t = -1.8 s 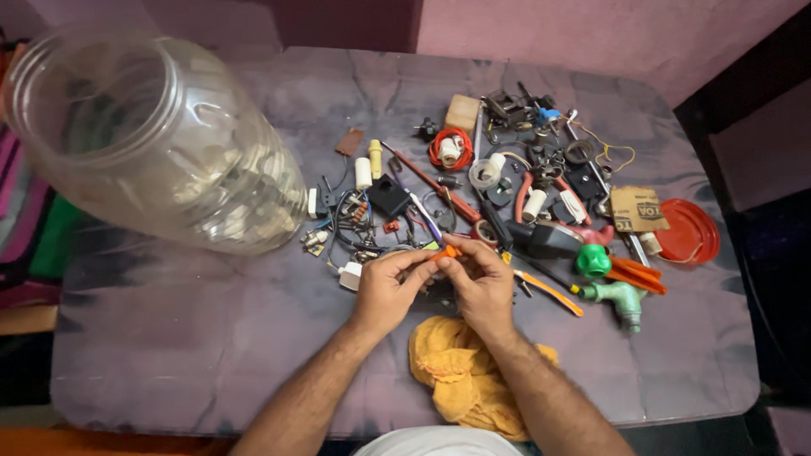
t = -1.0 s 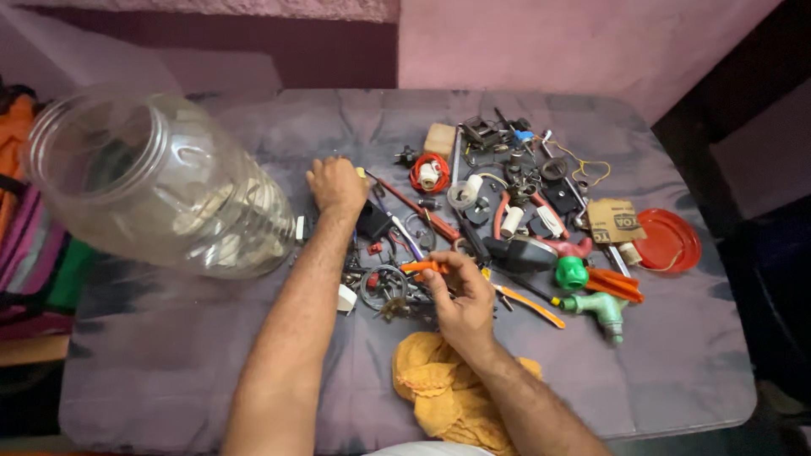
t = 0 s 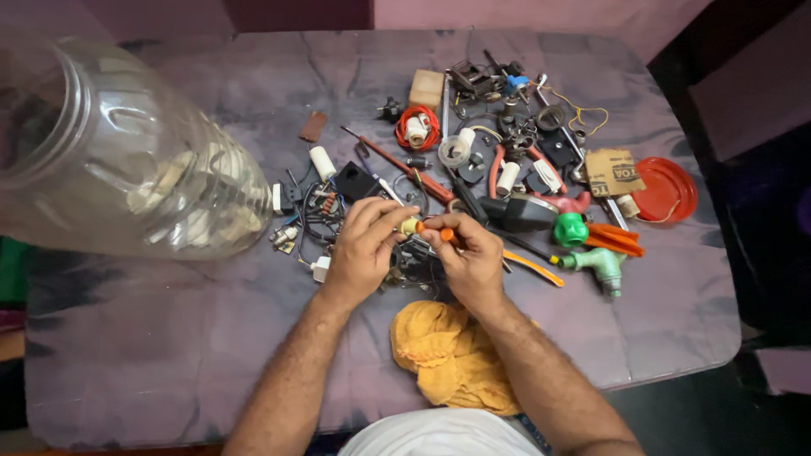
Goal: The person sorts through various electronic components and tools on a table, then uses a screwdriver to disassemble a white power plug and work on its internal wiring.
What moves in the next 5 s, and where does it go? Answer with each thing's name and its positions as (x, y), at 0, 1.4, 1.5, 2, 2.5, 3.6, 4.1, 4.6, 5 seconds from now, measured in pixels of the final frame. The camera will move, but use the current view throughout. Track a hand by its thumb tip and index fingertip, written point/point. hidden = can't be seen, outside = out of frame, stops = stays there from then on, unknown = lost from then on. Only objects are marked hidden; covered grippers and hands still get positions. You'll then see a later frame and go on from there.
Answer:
cream plastic pipe fitting: (408, 227) (411, 229) (412, 229) (418, 238) (428, 247) (412, 242) (402, 246) (415, 251) (406, 244)
orange plastic peg: (419, 228) (426, 228) (441, 216) (473, 211) (460, 224) (437, 230) (437, 237) (440, 243) (426, 234)
orange plastic peg: (446, 234) (460, 246) (471, 239) (490, 236) (482, 242) (470, 249) (480, 240) (485, 235) (454, 233)
left hand: (399, 235)/(412, 207) (407, 239)/(408, 213) (413, 239)/(409, 213) (427, 249)/(419, 223) (436, 258)/(431, 230) (420, 242)/(426, 232) (423, 243)/(423, 232) (427, 251)/(423, 236) (421, 242)/(415, 230)
right hand: (428, 231)/(432, 223) (435, 230)/(435, 221) (446, 220)/(441, 208) (476, 214)/(469, 203) (467, 224)/(457, 213) (447, 231)/(439, 219) (492, 212)/(466, 212) (466, 220)/(461, 227) (442, 231)/(448, 228)

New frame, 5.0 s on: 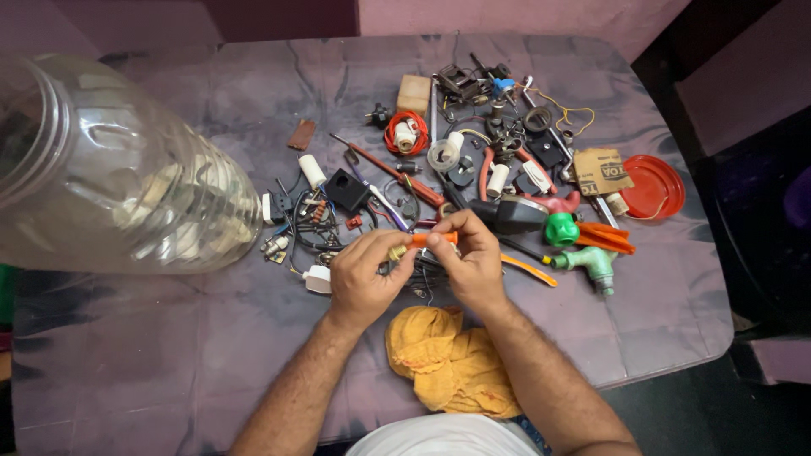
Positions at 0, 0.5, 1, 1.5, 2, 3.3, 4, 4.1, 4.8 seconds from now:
cream plastic pipe fitting: (397, 252) (395, 252) (396, 254) (384, 243) (384, 248) (391, 257) outside outside hidden
orange plastic peg: (417, 241) (414, 247) (412, 245) (403, 231) (402, 239) (410, 247) outside outside hidden
orange plastic peg: (445, 238) (438, 240) (435, 239) (427, 228) (439, 229) (432, 233) outside outside hidden
left hand: (411, 249)/(405, 237) (413, 256)/(401, 233) (412, 253)/(405, 237) (410, 248)/(380, 212) (403, 252)/(394, 227) (411, 255)/(405, 238) outside outside outside
right hand: (432, 236)/(439, 233) (422, 247)/(430, 240) (420, 244)/(422, 235) (439, 232)/(426, 222) (446, 234)/(440, 225) (426, 245)/(429, 233) (410, 252)/(415, 230) stops

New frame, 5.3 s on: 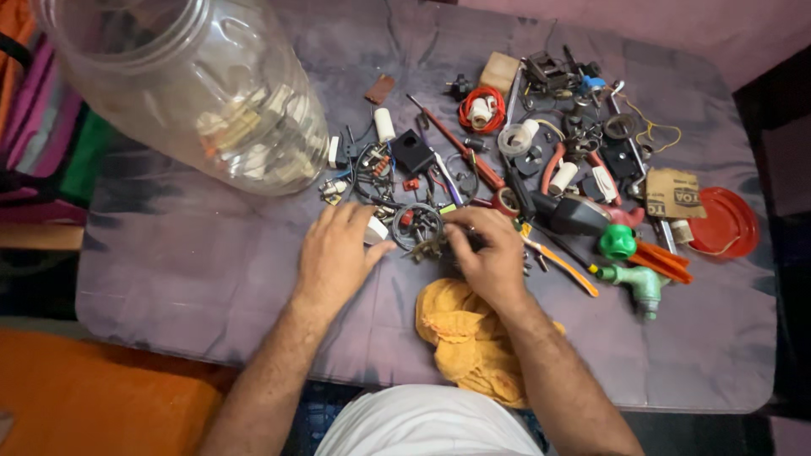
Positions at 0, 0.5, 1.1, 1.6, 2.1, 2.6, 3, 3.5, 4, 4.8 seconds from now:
coil of grey wire: (416, 225) (416, 225) (425, 220) (443, 198) (468, 226) (460, 240) (486, 211) (312, 190) (159, 26) hidden
small tarnished brass fitting: (428, 248) (436, 242) (464, 206) (473, 196) (472, 220) hidden hidden hidden hidden hidden
left hand: (386, 242)/(371, 207) (394, 240)/(385, 211) (422, 243)/(421, 232) (432, 188)/(435, 188) (451, 215)/(454, 219) (444, 227)/(456, 232) (422, 227)/(430, 225) (309, 199)/(306, 181) (114, 18)/outside (377, 245)/(353, 210)
right hand: (449, 228)/(450, 215) (434, 248)/(440, 232) (470, 211)/(474, 202) (488, 206)/(496, 179) (500, 204)/(496, 197) (486, 212)/(481, 205) (517, 197)/(510, 190) (467, 221)/(463, 210) (464, 222)/(460, 211) (463, 227)/(461, 218)

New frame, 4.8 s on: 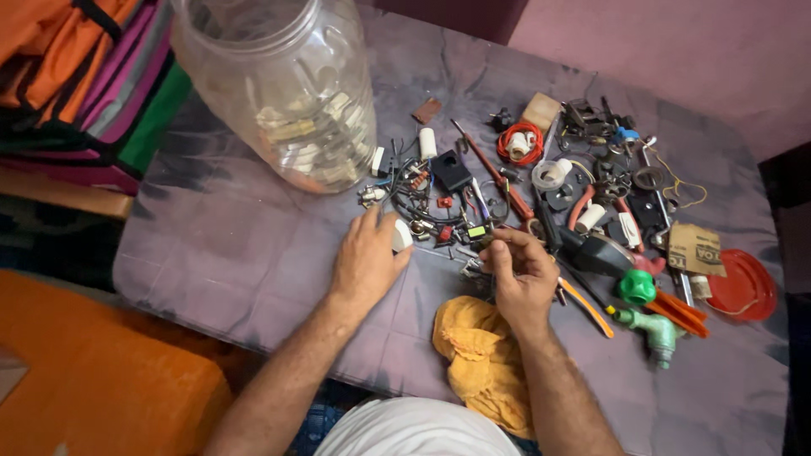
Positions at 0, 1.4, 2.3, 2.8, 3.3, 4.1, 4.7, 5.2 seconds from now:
white power plug with wires: (400, 234) (485, 212) (478, 205) (469, 199) (471, 200) (464, 200) (479, 208) (473, 201)
left hand: (410, 248)/(394, 212) (478, 200)/(497, 197) (473, 193)/(496, 195) (460, 188)/(486, 192) (460, 187)/(485, 189) (451, 186)/(480, 191) (472, 197)/(491, 195) (465, 191)/(483, 186)
right hand: (498, 243)/(497, 235) (526, 228)/(523, 227) (524, 222)/(517, 228) (524, 221)/(518, 219) (514, 226)/(518, 222) (519, 227)/(509, 231) (524, 223)/(518, 226) (570, 217)/(565, 210)

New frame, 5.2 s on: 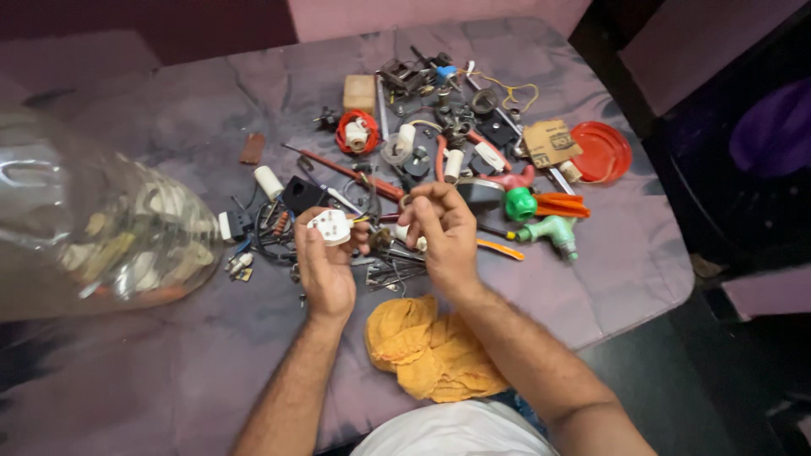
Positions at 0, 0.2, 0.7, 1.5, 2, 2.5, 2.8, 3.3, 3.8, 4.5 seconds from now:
white power plug with wires: (331, 227) (320, 222) (340, 219) (337, 220) (336, 226) (311, 224) (334, 242) (317, 241) stops
folded printed sandpaper sheet: (550, 143) (550, 143) (544, 137) (444, 135) (64, 92) (98, 233) stops
small reddish-brown sandpaper scrap: (252, 148) (252, 148) (252, 148) (252, 148) (252, 148) (252, 148) (252, 148) (238, 159) (105, 65) hidden
left hand: (310, 229)/(327, 211) (303, 227)/(318, 207) (338, 223)/(337, 205) (342, 224)/(330, 206) (333, 231)/(329, 214) (299, 228)/(310, 213) (320, 232)/(333, 231) (289, 234)/(317, 236) stops
right hand: (418, 201)/(411, 195) (443, 186)/(445, 166) (555, 149)/(582, 121) (457, 160)/(453, 126) outside (198, 189)/(185, 184) (313, 183)/(305, 163) (227, 173)/(229, 155) (99, 77)/(98, 76) (169, 160)/(155, 150)

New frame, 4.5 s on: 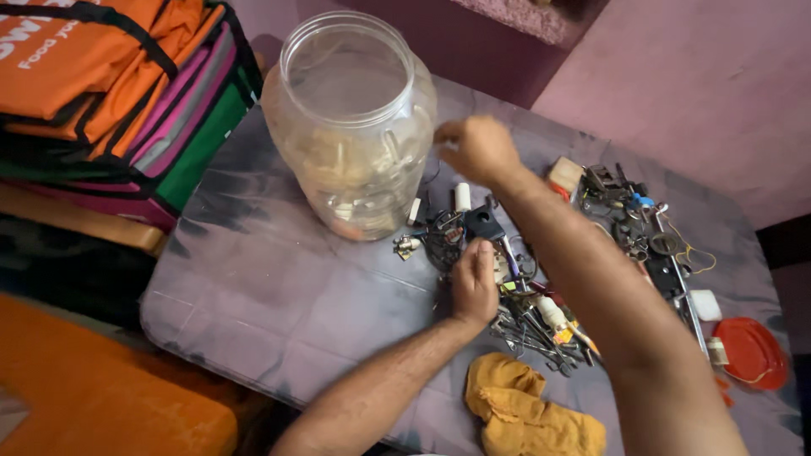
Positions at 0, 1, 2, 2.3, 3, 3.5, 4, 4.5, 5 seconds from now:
white power plug with wires: (498, 266) (488, 264) (552, 274) (556, 272) (536, 254) (527, 244) (507, 236) (467, 240) (453, 261)
yellow cloth: (527, 413) (527, 413) (527, 413) (527, 413) (527, 413) (659, 428) (704, 446) (704, 446) (679, 418)
orange-handled cutter: (582, 337) (582, 337) (582, 337) (582, 337) (582, 337) (582, 337) (603, 340) (609, 336) (631, 321)
small tarnished brass fitting: (541, 292) (541, 292) (541, 292) (541, 292) (541, 292) (541, 292) (525, 284) (526, 267) hidden
off-white ribbed plastic fitting: (551, 313) (551, 313) (551, 313) (551, 313) (551, 313) (551, 313) (545, 285) (548, 264) (555, 251)
red tape roll: (561, 283) (561, 283) (561, 283) (561, 283) (561, 283) (561, 283) (561, 283) (570, 271) (580, 264)
small steel spanner: (556, 340) (556, 340) (556, 340) (556, 340) (556, 340) (556, 340) (526, 334) (535, 333) (543, 332)
left hand: (485, 243)/(495, 259) (478, 243)/(490, 241) (539, 277)/(540, 263) (542, 276)/(547, 265) (520, 247)/(539, 241) (509, 240)/(529, 233) (490, 232)/(508, 226) (448, 240)/(468, 233) (435, 257)/(457, 247)
right hand: (441, 147)/(436, 135) (413, 93)/(419, 63) (580, 277)/(586, 279) (579, 278)/(585, 280) (568, 362)/(577, 333) (632, 452)/(620, 411) (547, 347)/(562, 304) (524, 318)/(527, 280) (574, 378)/(583, 334)

